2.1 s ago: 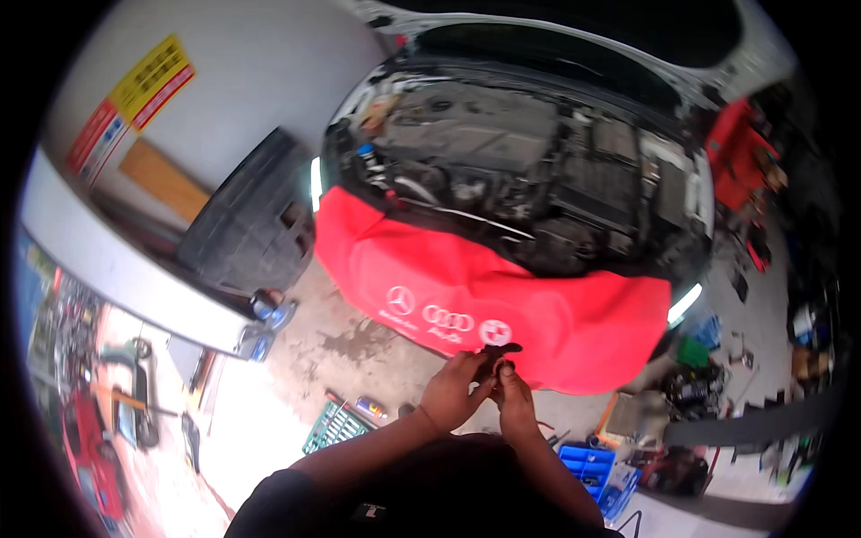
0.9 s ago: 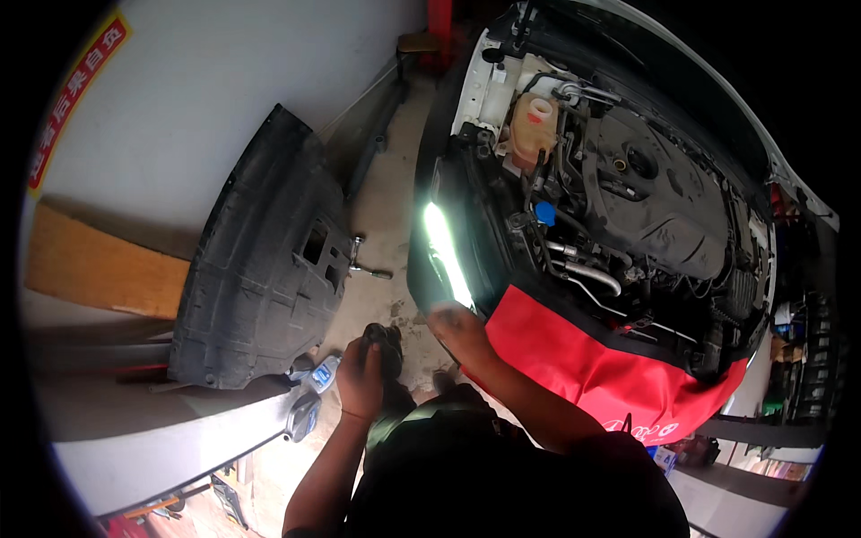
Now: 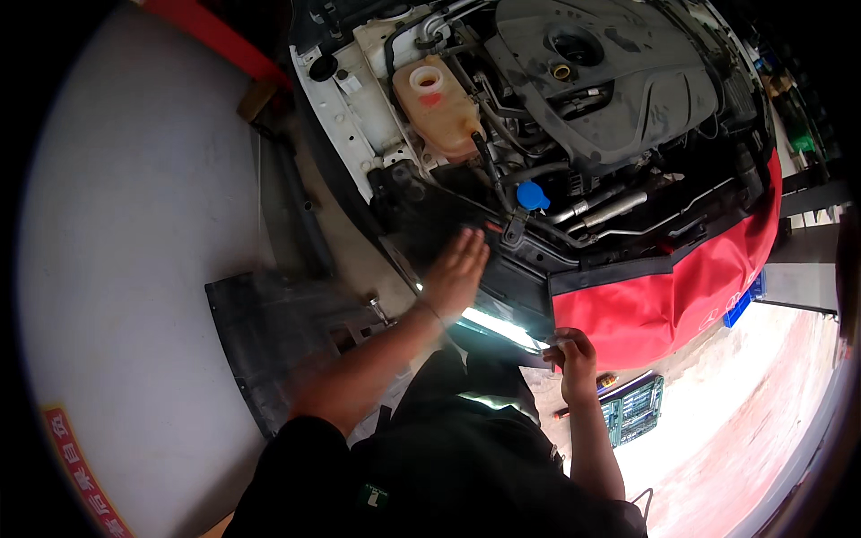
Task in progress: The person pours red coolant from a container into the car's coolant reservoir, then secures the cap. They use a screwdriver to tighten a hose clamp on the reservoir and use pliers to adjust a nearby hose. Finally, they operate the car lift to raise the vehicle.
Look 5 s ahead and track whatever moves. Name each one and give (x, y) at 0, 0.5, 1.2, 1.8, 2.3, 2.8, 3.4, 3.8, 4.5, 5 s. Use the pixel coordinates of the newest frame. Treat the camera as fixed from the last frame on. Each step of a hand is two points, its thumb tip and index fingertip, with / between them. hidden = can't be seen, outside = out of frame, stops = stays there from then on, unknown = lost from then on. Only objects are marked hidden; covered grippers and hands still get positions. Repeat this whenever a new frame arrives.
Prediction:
dark cleaning rag: (461, 229) (503, 233) (463, 100) (402, 53) (440, 74) (427, 69) (417, 124) (441, 81) (356, 137) (374, 150)
left hand: (479, 275)/(486, 252) (502, 260)/(504, 238) (478, 121)/(480, 104) (406, 65)/(408, 60) (439, 68)/(431, 73) (434, 78)/(429, 70) (424, 108)/(419, 102) (468, 98)/(477, 90) (363, 132)/(371, 123) (381, 115)/(387, 99)
right hand: (566, 341)/(560, 334) (584, 335)/(580, 328) (533, 336)/(530, 329) (533, 347)/(531, 338) (545, 318)/(543, 311) (550, 313)/(549, 307) (551, 312)/(550, 307) (555, 310)/(553, 306) (554, 311)/(552, 306) (561, 307)/(556, 304)

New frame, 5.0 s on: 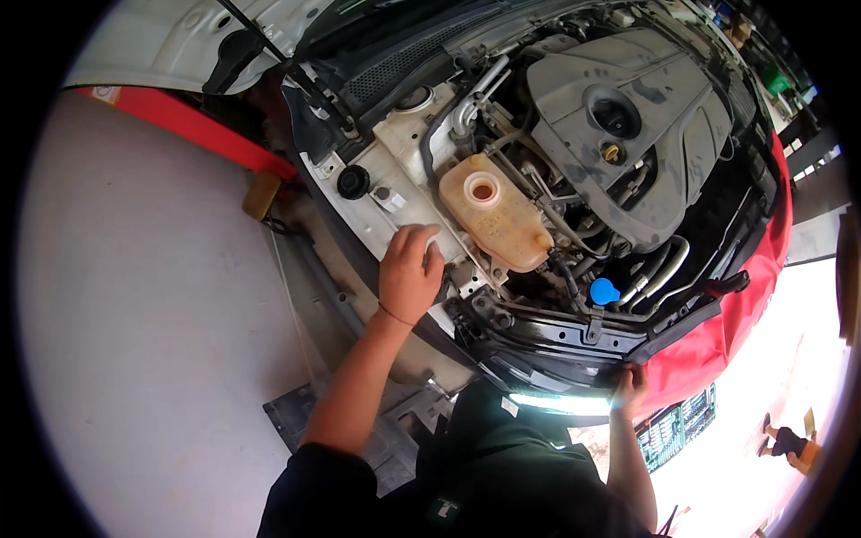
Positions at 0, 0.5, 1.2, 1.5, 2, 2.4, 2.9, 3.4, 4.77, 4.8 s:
dark cleaning rag: (439, 285) (425, 280) (425, 280) (425, 280) (425, 280) (418, 283) (407, 281) hidden (418, 265) (417, 264)
left hand: (438, 248)/(440, 229) (485, 175)/(482, 172) (469, 178)/(467, 167) (475, 171)/(474, 170) (385, 244)/(379, 228) (404, 303)/(396, 286) (396, 299)/(387, 286) (365, 306)/(357, 304) (414, 276)/(403, 272) (416, 276)/(405, 272)
right hand: (627, 370)/(623, 368) (627, 371)/(622, 369) (627, 371)/(623, 371) (625, 373)/(621, 371) (619, 375)/(617, 372) (621, 383)/(619, 380) (620, 383)/(619, 379) (698, 364)/(700, 362) (701, 337)/(703, 336) (703, 335)/(704, 333)

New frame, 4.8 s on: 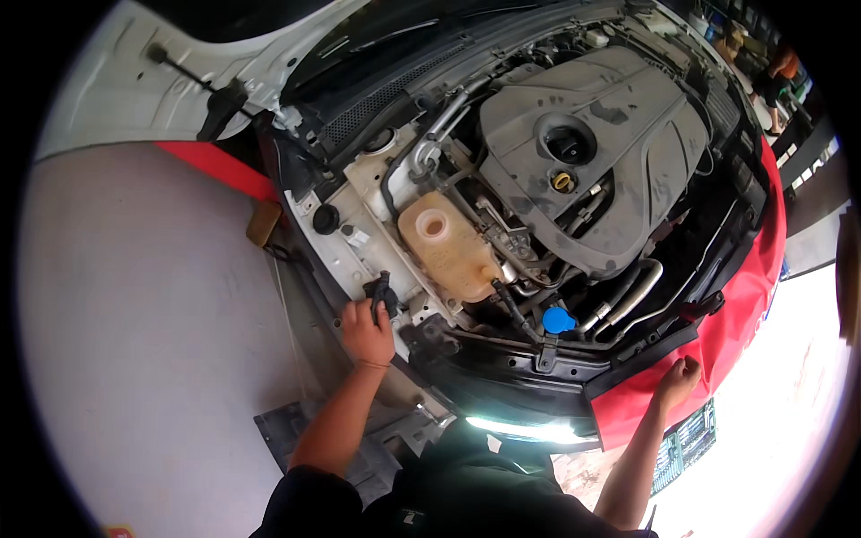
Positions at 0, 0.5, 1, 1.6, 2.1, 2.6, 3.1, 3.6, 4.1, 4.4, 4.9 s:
dark cleaning rag: (381, 295) (477, 348) (646, 407) (533, 282) (463, 248) (619, 383) (643, 394) stops
black coolant reservoir cap: (326, 218) (326, 218) (336, 218) (333, 220) (333, 219) (332, 216) (436, 216) (444, 218) (441, 218) stops
left hand: (382, 305)/(372, 301) (479, 364)/(470, 357) (348, 231)/(330, 200) (341, 226)/(318, 200) (342, 226)/(319, 202) (346, 223)/(323, 199) (443, 224)/(430, 199) (449, 234)/(439, 195) (440, 235)/(440, 196) (434, 236)/(458, 211) (435, 236)/(448, 216)
right hand: (683, 363)/(686, 360) (589, 390)/(583, 375) (659, 393)/(654, 383) (535, 292)/(545, 262) (462, 243)/(468, 228) (625, 381)/(623, 369) (660, 394)/(653, 385) stops

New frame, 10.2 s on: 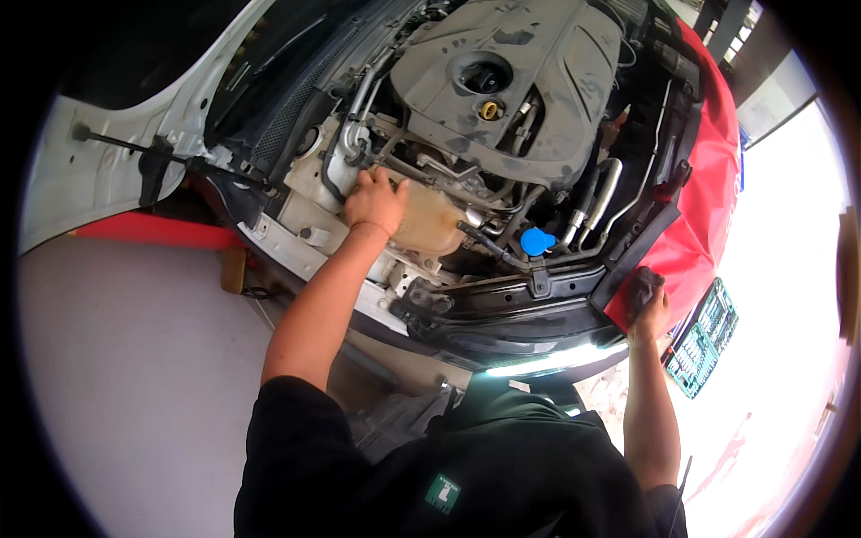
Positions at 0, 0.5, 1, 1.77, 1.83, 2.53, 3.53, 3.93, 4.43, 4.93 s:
dark cleaning rag: (642, 291) (645, 291) (676, 299) (678, 256) stops
left hand: (406, 184)/(380, 176) (398, 190)/(372, 167) (513, 353)/(509, 331) (560, 393)/(550, 376) (559, 393)/(549, 374) (434, 290)/(422, 278) (438, 300)/(427, 281) stops
right hand: (658, 285)/(650, 283) (663, 284)/(653, 280) (690, 296)/(684, 290) (689, 254)/(694, 242) (693, 252)/(701, 239) (470, 215)/(476, 239) (473, 210)/(491, 237) (472, 232)/(499, 235) (478, 217)/(498, 242) (476, 227)/(496, 244)

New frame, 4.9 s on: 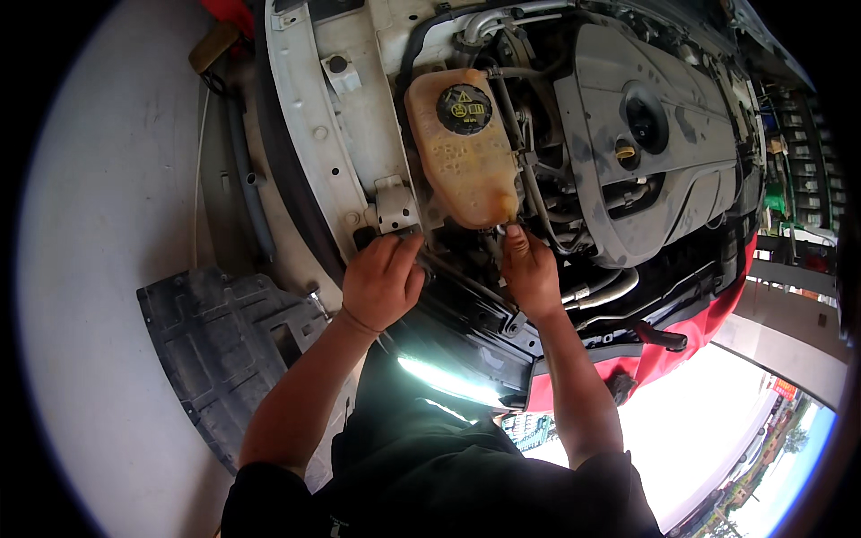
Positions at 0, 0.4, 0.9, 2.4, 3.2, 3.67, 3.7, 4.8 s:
right hand: (513, 226)/(510, 254) (529, 225)/(521, 261) (514, 231)/(511, 262) (510, 243)/(512, 268) (519, 219)/(508, 241) (510, 228)/(511, 236) stops

